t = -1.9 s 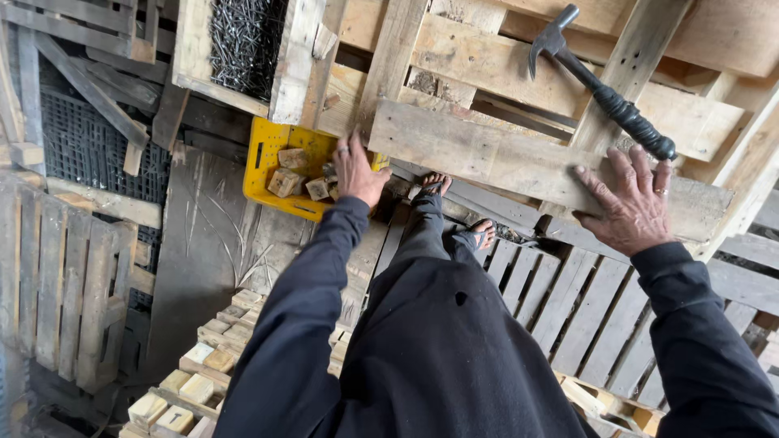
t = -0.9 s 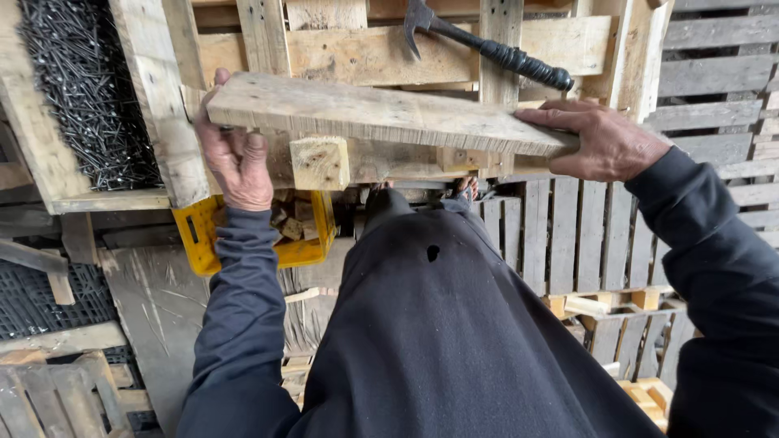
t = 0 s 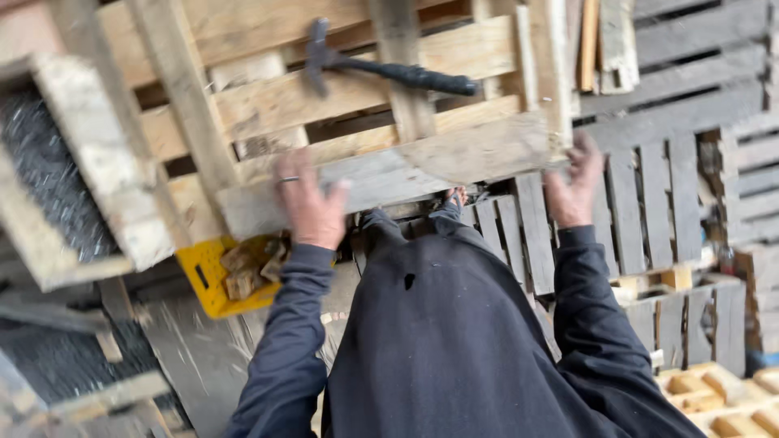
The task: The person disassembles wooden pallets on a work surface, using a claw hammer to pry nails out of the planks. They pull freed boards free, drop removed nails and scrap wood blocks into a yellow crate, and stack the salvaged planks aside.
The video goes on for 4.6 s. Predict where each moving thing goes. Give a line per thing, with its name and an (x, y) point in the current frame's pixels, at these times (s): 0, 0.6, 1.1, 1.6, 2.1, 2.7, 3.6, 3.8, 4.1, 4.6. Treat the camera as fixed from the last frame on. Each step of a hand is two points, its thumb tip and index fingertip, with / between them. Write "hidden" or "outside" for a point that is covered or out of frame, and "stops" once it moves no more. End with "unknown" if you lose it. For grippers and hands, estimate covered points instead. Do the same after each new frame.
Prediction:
weathered grey wooden plank: (387, 176) (418, 187) (423, 185) (418, 181) (376, 169) (225, 202) stops
handful of steel nails: hidden hidden hidden hidden hidden hidden hidden hidden (128, 173) (78, 183)
left hand: (347, 187)/(305, 152) (497, 201)/(496, 133) (490, 206)/(494, 135) (496, 202)/(501, 132) (524, 186)/(519, 103) (99, 239)/(86, 233) (86, 223)/(75, 215) (86, 221)/(76, 214) (46, 207)/(66, 190) (51, 188)/(72, 167)
right hand: (541, 171)/(572, 126) (514, 183)/(507, 137) (513, 186)/(500, 139) (517, 175)/(511, 133) (557, 164)/(557, 117) (190, 200)/(171, 197) (149, 194)/(152, 190) (149, 189)/(151, 183) (127, 177)/(130, 170) (68, 168)/(54, 165)

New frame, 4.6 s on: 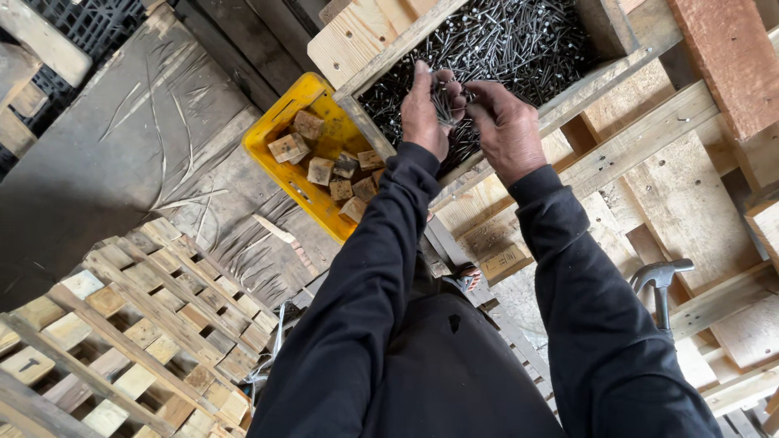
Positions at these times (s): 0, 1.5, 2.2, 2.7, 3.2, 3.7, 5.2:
black-handled claw hammer: (662, 304) (662, 304) (662, 304) (662, 304) (662, 304) (662, 304) (464, 428)
handful of steel nails: (443, 103) (412, 127) (426, 130) (565, 233) (608, 344) (602, 364) (598, 422)
left hand: (417, 64)/(447, 77) (400, 89)/(418, 90) (413, 104)/(428, 100) (575, 210)/(605, 210) (619, 315)/(618, 326) (611, 359)/(611, 359) (596, 432)/(597, 426)
right hand: (472, 108)/(467, 88) (496, 100)/(493, 104) (500, 151)/(500, 146) (593, 264)/(595, 258) (642, 385)/(645, 382) (619, 376)/(620, 370) outside

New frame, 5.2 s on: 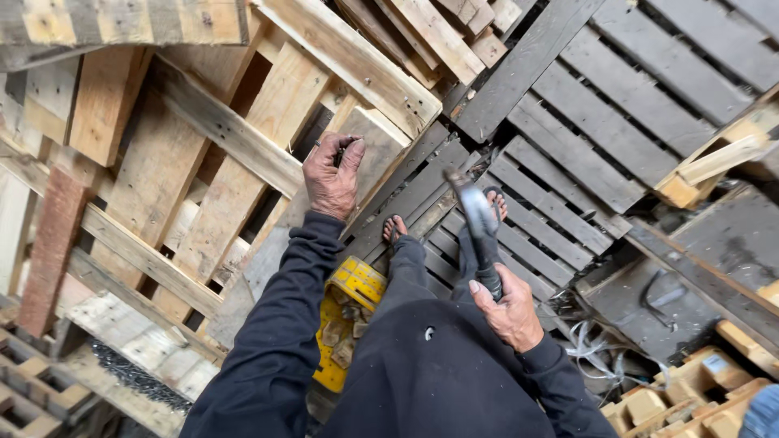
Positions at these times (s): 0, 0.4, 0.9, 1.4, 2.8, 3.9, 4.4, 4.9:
black-handled claw hammer: (482, 237) (435, 212) (455, 197) (448, 184) (464, 161) (451, 175) (388, 109) (384, 116)
handful of steel nails: (340, 156) (360, 159) hidden hidden hidden hidden hidden hidden
left hand: (360, 145)/(354, 143) (373, 152)/(368, 145) (400, 134)/(395, 126) (413, 126)/(413, 120) (345, 103)/(347, 101) (340, 95)/(341, 91) (393, 139)/(392, 141) (413, 145)/(396, 144)
right hand: (472, 284)/(481, 281) (450, 254)/(461, 256) (462, 240)/(472, 246) (455, 240)/(468, 243) (482, 197)/(487, 203) (466, 216)/(478, 218) (381, 112)/(422, 127) (393, 127)/(433, 135)

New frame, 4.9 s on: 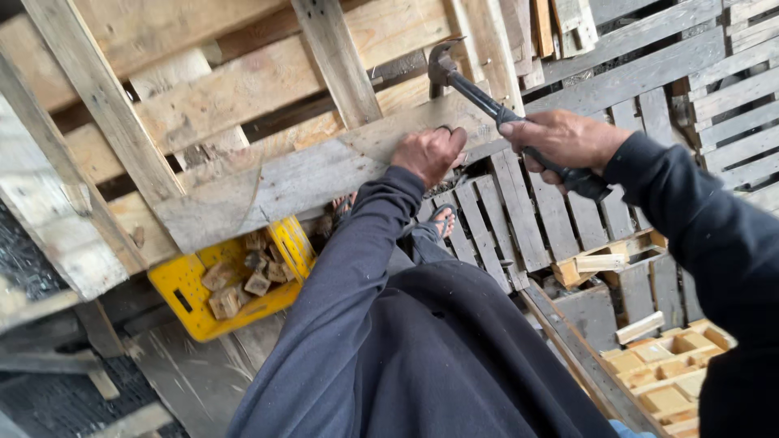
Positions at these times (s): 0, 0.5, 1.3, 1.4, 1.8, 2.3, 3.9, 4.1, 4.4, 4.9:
black-handled claw hammer: (505, 118) (489, 203) (495, 203) (495, 202) (499, 194) (494, 198) (513, 183) outside (511, 180) (502, 155)
handful of steel nails: hidden (418, 127) (420, 159) (421, 161) (424, 155) (426, 104) hidden hidden hidden hidden
left hand: (460, 149)/(450, 141) (417, 89)/(431, 99) (431, 132)/(434, 133) (429, 134)/(431, 136) (434, 122)/(431, 129) (456, 102)/(450, 96) (392, 53)/(397, 55) (396, 58)/(394, 48) (397, 55)/(399, 57) (330, 123)/(343, 122)
right hand: (507, 132)/(524, 155) (480, 234)/(479, 242) (483, 225)/(481, 238) (485, 225)/(482, 239) (485, 224)/(483, 235) (479, 233)/(483, 240) (512, 209)/(505, 220) (744, 230)/(707, 206) (496, 204)/(494, 214) (489, 189)/(487, 201)

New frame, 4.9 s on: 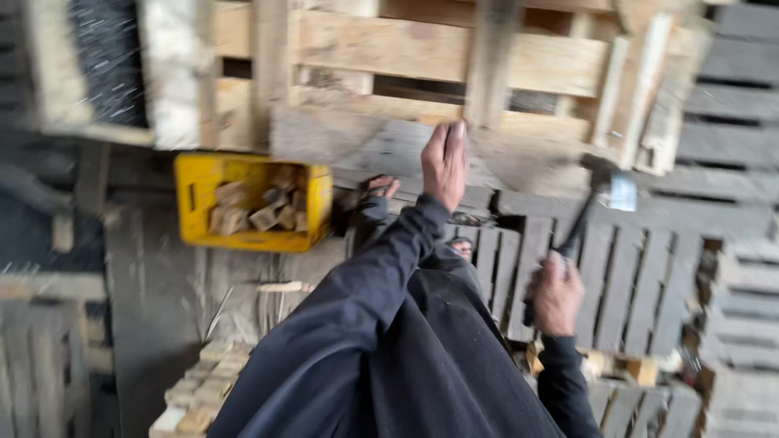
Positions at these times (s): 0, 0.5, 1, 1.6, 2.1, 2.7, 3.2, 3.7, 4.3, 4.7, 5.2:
weathered grey wooden plank: (420, 151) (420, 151) (420, 151) (450, 165) (450, 152) (451, 159) (457, 151) (455, 151) stops
black-handled claw hammer: (575, 231) (481, 73) (501, 101) (501, 101) (501, 101) (501, 101) (501, 101) (501, 101) (501, 101) (501, 101) (491, 81)
left hand: (456, 129)/(465, 134) (297, 158)/(268, 132) (375, 199)/(365, 147) (425, 202)/(416, 125) (424, 179)/(414, 101) (420, 191)/(409, 113) (424, 184)/(413, 108) (423, 180)/(418, 107) (399, 121)/(396, 119) (381, 98)/(399, 108) (389, 106)/(398, 107)
right hand: (556, 254)/(545, 264) (488, 122)/(518, 106) (454, 243)/(468, 230) (442, 173)/(470, 126) (462, 174)/(444, 158) (439, 191)/(449, 163) (459, 173)/(454, 157) (455, 175)/(457, 157) (455, 181)/(466, 158) (472, 195)/(471, 182) (508, 127)/(528, 113)

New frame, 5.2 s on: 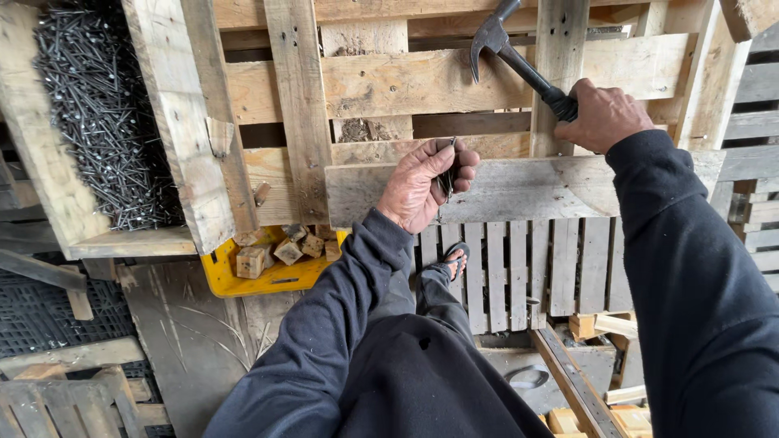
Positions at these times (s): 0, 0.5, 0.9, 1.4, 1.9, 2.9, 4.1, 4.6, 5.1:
black-handled claw hammer: (536, 80) (586, 94) (597, 305) (559, 277) (561, 269) (578, 262) (614, 261) (554, 260) (569, 262)
handful of steel nails: (447, 174) (462, 193) (503, 177) (505, 189) hidden hidden hidden hidden hidden
left hand: (447, 147)/(458, 147) (472, 178)/(468, 174) (530, 183)/(527, 173) (529, 195)/(533, 183) (536, 195)/(544, 187) (479, 126)/(486, 115) (507, 131)/(499, 136) (515, 157)/(509, 154) (518, 179)/(518, 165)
right hand: (563, 130)/(582, 109) (601, 155)/(613, 149) (559, 345)/(555, 338) (537, 307)/(538, 313) (554, 316)/(557, 320) (569, 298)/(567, 307) (593, 311)/(584, 314) (544, 299)/(536, 306) (550, 309)/(545, 311)

